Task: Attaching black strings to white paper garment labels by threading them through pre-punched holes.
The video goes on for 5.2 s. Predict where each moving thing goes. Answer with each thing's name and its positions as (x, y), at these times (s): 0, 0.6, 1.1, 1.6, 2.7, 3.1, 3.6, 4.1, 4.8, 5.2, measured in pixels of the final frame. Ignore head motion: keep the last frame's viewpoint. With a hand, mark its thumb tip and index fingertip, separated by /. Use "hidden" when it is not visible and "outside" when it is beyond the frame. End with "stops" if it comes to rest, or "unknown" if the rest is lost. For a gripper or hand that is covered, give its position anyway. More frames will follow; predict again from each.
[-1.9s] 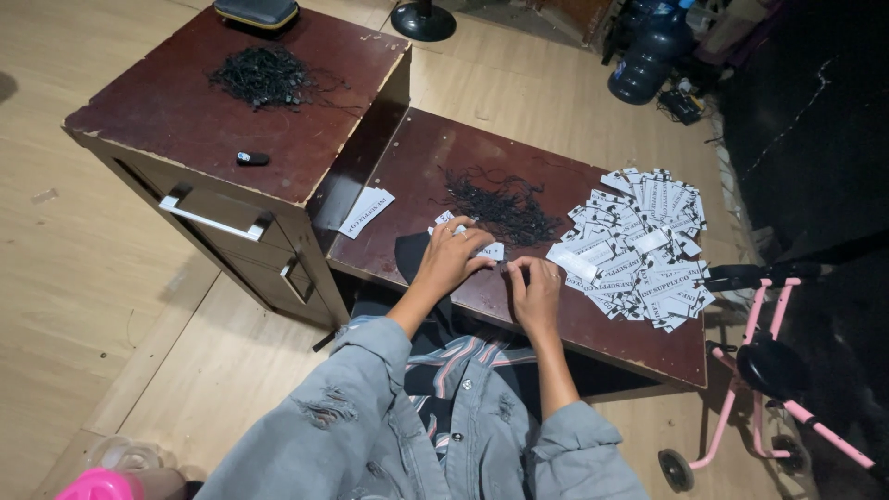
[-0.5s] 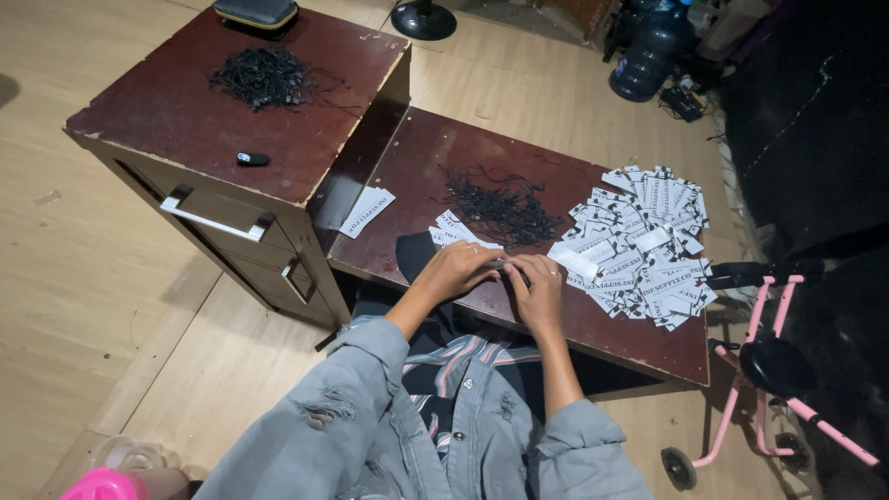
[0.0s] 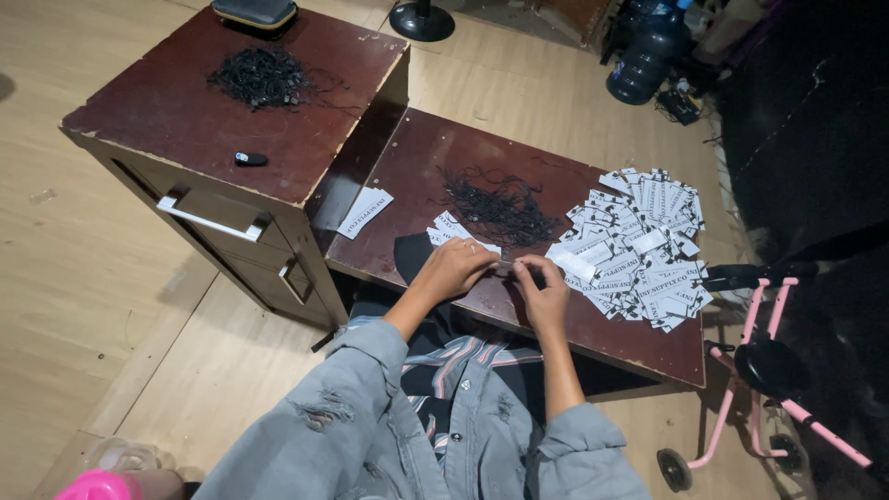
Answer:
thin black string: (510, 264) (523, 264) (491, 270) (501, 267) (490, 269) (497, 274) (509, 270) (503, 273) (491, 273) (505, 261)
right hand: (516, 264)/(519, 261) (542, 260)/(545, 258) (492, 277)/(494, 274) (506, 273)/(505, 274) (492, 279)/(491, 275) (504, 276)/(501, 280) (518, 268)/(514, 271) (506, 276)/(503, 274) (493, 279)/(494, 279) (503, 273)/(503, 276)

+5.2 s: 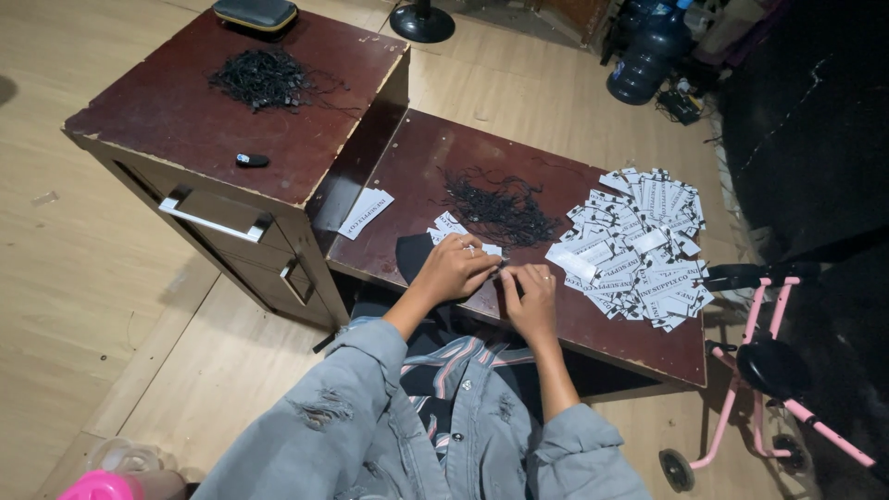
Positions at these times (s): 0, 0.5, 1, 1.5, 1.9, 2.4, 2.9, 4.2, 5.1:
white paper garment label: (496, 265) (496, 266) (495, 266) (495, 267) (486, 261) (487, 272) (494, 297) (567, 254) (553, 259)
thin black string: (504, 261) (499, 271) (504, 269) (500, 267) (494, 266) (501, 264) (501, 271) (542, 265) hidden
left hand: (494, 266)/(495, 263) (491, 265)/(497, 261) (492, 275)/(502, 269) (490, 264)/(494, 258) (489, 262)/(490, 253) (492, 263)/(497, 261) (499, 273)/(500, 256) (479, 258)/(487, 243) (482, 255)/(484, 244)
right hand: (503, 273)/(503, 276) (504, 275)/(504, 276) (510, 269)/(509, 273) (509, 268)/(507, 269) (500, 274)/(497, 274) (503, 271)/(503, 272) (506, 275)/(506, 279) (558, 265)/(584, 259) (589, 429)/(569, 388)

